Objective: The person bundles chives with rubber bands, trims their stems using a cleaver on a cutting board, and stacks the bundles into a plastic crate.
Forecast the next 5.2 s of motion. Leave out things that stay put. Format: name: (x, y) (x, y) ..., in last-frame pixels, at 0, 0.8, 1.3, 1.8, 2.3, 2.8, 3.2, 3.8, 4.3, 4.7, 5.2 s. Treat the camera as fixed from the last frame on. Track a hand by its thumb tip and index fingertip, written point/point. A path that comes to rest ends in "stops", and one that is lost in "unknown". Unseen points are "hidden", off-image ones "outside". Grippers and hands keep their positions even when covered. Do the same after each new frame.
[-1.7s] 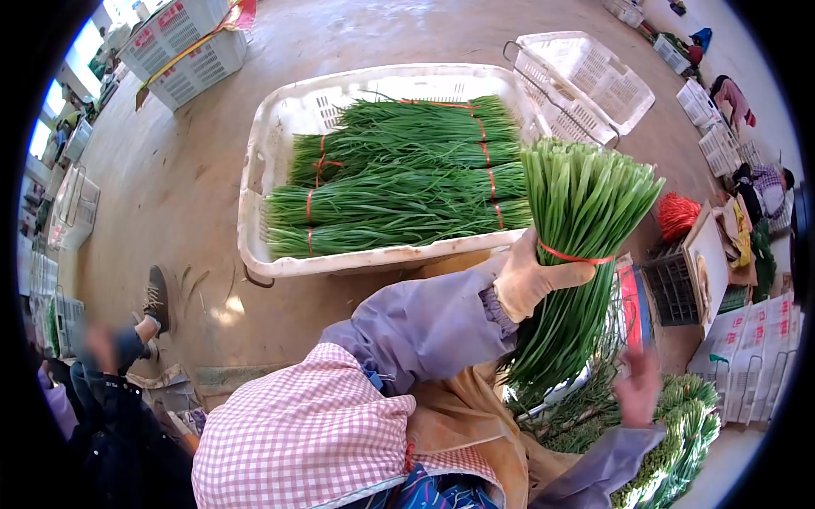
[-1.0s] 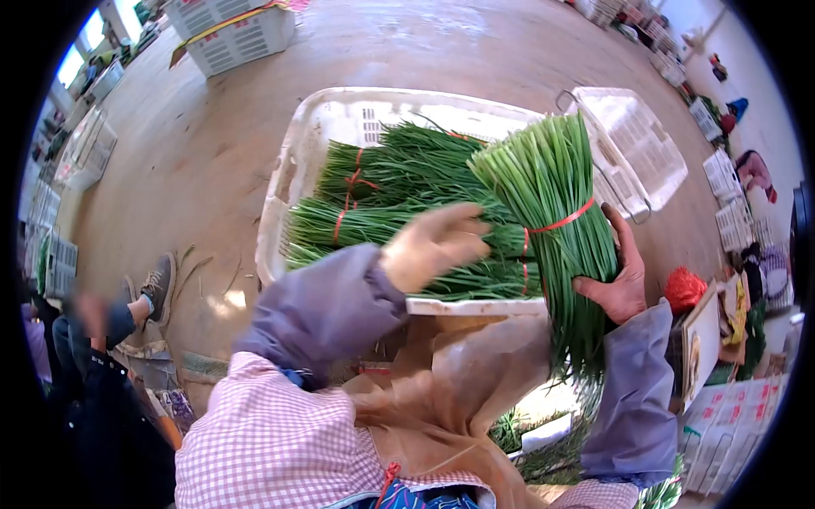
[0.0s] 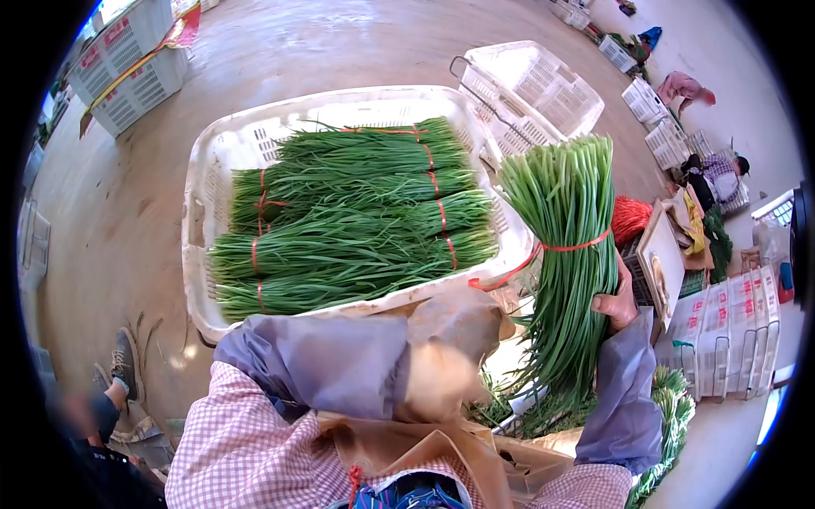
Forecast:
chive bundle with red tie: (569, 261) (334, 133) (287, 219) (293, 228) (313, 221) (313, 221) (313, 221) (313, 221) hidden hidden hidden
left hand: (458, 409)/(473, 400) (289, 240)/(272, 239) (290, 238)/(277, 234) (273, 191)/(271, 196) (275, 197)/(261, 208) (276, 197)/(263, 207) (276, 197)/(263, 207) (275, 197)/(262, 206) (285, 198)/(290, 188) (465, 256)/(473, 229) (589, 454)/(609, 445)
right hand: (590, 303)/(589, 239) (358, 140)/(329, 97) (283, 218)/(261, 206) (301, 222)/(291, 192) (444, 160)/(440, 159) (388, 162)/(393, 168) (396, 140)/(388, 136) (453, 132)/(451, 138) (527, 398)/(529, 385) (556, 500)/(562, 490) outside

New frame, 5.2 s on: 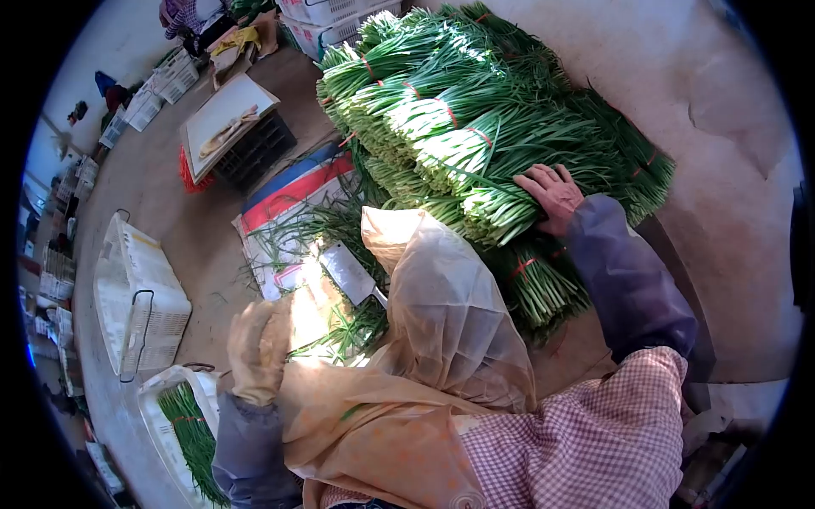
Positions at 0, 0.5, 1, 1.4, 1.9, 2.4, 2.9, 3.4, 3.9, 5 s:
chive bundle with long-tailed red tie: (548, 188) (558, 108) (171, 384) (183, 395) (178, 401) (207, 403) (206, 405) (215, 394) (201, 388) (216, 383)
left hand: (283, 338)/(268, 311) (356, 340)/(344, 284) (182, 381)/(179, 327) (206, 391)/(189, 363) (213, 390)/(192, 373) (226, 383)/(207, 369) (226, 388)/(209, 373) (226, 374)/(211, 363) (221, 387)/(214, 370) (242, 371)/(218, 362)
right hand: (540, 225)/(517, 178) (571, 103)/(568, 51) (180, 360)/(165, 320) (285, 294)/(280, 279) (167, 392)/(165, 387) (185, 338)/(177, 332) (192, 376)/(189, 377) (83, 261)/(88, 254) (197, 413)/(195, 408) (178, 356)/(161, 341)

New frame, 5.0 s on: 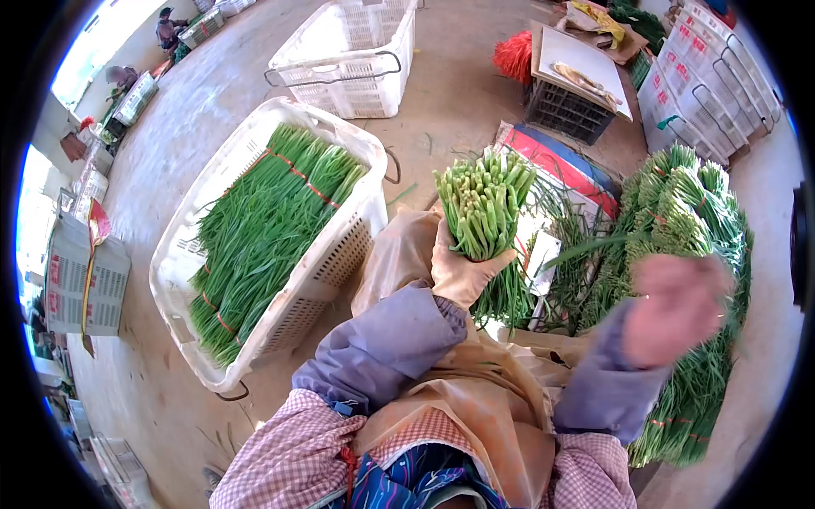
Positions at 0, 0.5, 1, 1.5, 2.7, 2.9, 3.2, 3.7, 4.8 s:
chive bundle with long-tailed red tie: (488, 235) (477, 241) (484, 246) (503, 255) (457, 234) (424, 254) (438, 275) (458, 270) (452, 260)
left hand: (510, 256)/(476, 213) (504, 285)/(476, 223) (508, 288)/(486, 219) (509, 301)/(500, 234) (437, 262)/(434, 211) (385, 290)/(370, 231) (299, 303)/(304, 291) (451, 275)/(437, 199) (422, 252)/(421, 222)
right hand: (683, 273)/(696, 253) (534, 185)/(534, 167) (515, 208)/(521, 198) (582, 140)/(579, 121) (661, 198)/(666, 188) (489, 294)/(500, 253) (472, 300)/(472, 269) (510, 278)/(511, 263) (467, 309)/(470, 281)

